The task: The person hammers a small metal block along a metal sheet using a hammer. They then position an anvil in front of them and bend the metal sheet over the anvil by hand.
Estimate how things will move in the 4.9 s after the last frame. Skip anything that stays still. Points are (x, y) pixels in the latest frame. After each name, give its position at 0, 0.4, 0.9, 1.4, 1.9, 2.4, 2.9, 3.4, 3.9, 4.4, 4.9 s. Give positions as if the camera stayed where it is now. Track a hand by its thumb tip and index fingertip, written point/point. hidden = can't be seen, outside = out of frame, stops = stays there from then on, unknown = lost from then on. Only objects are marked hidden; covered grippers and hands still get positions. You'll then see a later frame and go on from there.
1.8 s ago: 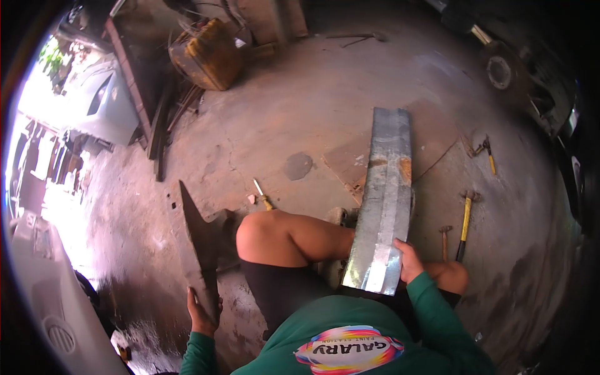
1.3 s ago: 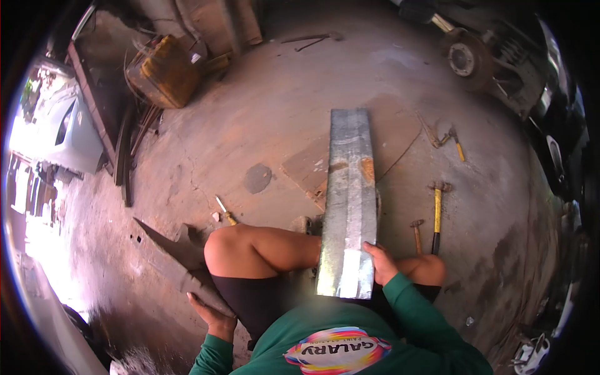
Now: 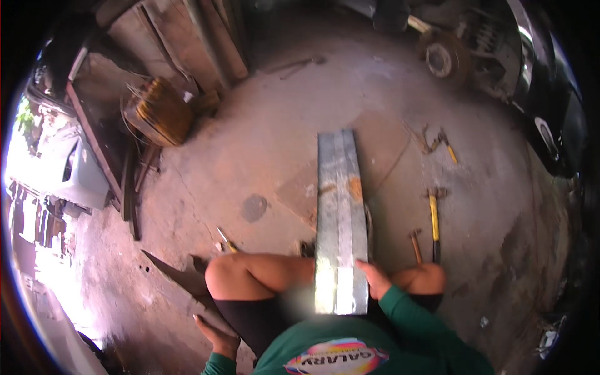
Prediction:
iron anvil: (184, 289) (179, 288) (176, 292) (172, 297) (171, 297) (178, 297) (173, 290) (178, 273) (187, 266) (184, 262) (181, 274)
long galvanized metal sheet: (340, 222) (342, 221) (345, 220) (344, 219) (346, 213) (370, 188) (305, 155) (314, 166) (337, 162) (347, 175) (347, 175)
left hand: (196, 315)/(214, 299) (194, 317)/(213, 300) (192, 316)/(211, 300) (190, 317)/(213, 301) (191, 316)/(212, 301) (194, 305)/(212, 294) (199, 263)/(216, 272) (134, 278)/(144, 277) (137, 275)/(143, 267) (138, 273)/(145, 267) (156, 314)/(171, 312)

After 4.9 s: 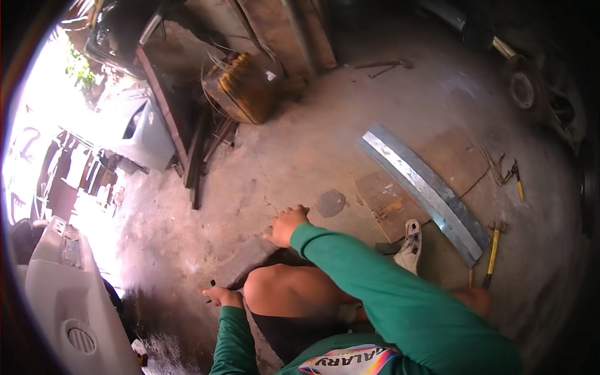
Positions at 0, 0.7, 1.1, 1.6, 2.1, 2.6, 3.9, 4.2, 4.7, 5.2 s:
iron anvil: (249, 260) (277, 255) (275, 237) (269, 235) (275, 230) (289, 227) (277, 252) stops
long galvanized metal sheet: (428, 190) (428, 190) (428, 190) (428, 190) (428, 190) (424, 186) (266, 216) (265, 217) (253, 215) (250, 213)
left hand: (203, 289)/(218, 289) (215, 251)/(228, 251) (217, 251)/(230, 260) (220, 212)/(230, 210) (221, 219)/(229, 222) (221, 218)/(232, 220) (222, 225)/(225, 227) (220, 223)/(221, 225) (205, 222)/(210, 222) (211, 218)/(210, 221)
right hand: (267, 230)/(283, 219) (315, 247)/(332, 246) (313, 212)/(329, 212) (311, 240)/(325, 239) (328, 221)/(339, 211) (449, 245)/(460, 221) (298, 254)/(296, 251) (328, 255)/(329, 232) (320, 246)/(321, 222) (319, 248)/(316, 223)

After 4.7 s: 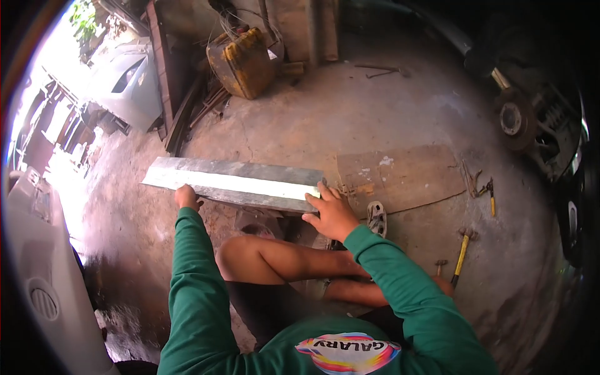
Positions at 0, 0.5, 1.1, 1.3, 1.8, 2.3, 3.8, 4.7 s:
long galvanized metal sheet: (234, 184) (231, 182) (236, 181) (230, 179) (134, 94) (95, 69) (241, 183) (251, 181)
left hand: (186, 183)/(191, 185) (192, 182)/(189, 185) (251, 212)/(255, 193) (241, 194)/(246, 185) (114, 78)/(111, 83) unknown
right hand: (306, 217)/(309, 194) (304, 219)/(304, 193) (315, 221)/(321, 191) (343, 235)/(356, 206) (381, 250)/(396, 228) (281, 236)/(296, 177) (283, 163)/(290, 163) (293, 167)/(304, 171)

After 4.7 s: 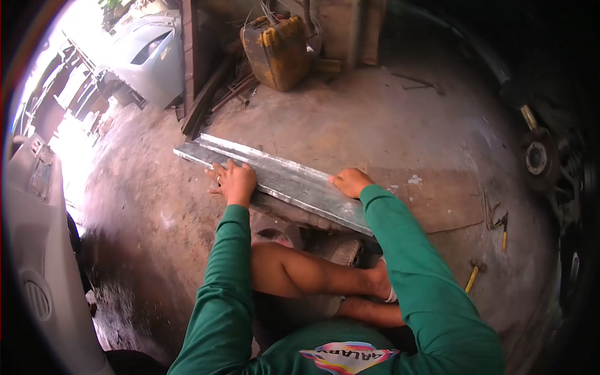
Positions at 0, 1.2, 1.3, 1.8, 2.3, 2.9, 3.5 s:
long galvanized metal sheet: (277, 183) (278, 196) (280, 197) (295, 183) (310, 182) (317, 186) (314, 186)
left hand: (245, 165)/(226, 161) (255, 193)/(228, 191) (257, 194)/(229, 193) (252, 189)/(223, 144) (260, 181)/(267, 169) (279, 180)/(285, 172) (279, 190)/(284, 178)
right hand: (329, 178)/(339, 183) (347, 200)/(356, 202) (348, 199)/(359, 201) (362, 212)/(377, 208) (371, 205)/(382, 202) (359, 203)/(367, 197) (364, 213)/(362, 198)

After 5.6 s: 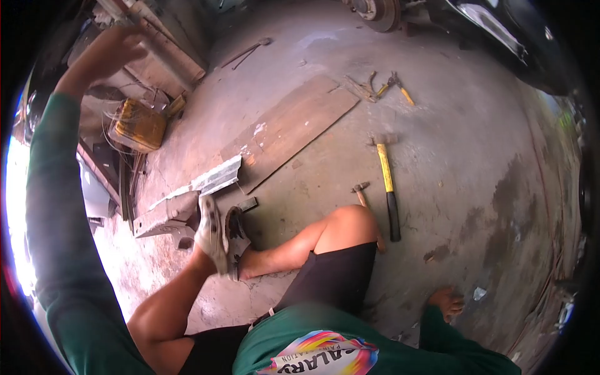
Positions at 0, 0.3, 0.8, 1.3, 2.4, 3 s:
long galvanized metal sheet: (208, 181) (208, 181) (208, 181) (208, 181) (179, 178) (199, 199)
left hand: (141, 53)/(147, 37) (180, 11)/outside outside outside (132, 192)/(135, 186) (170, 209)/(175, 190)

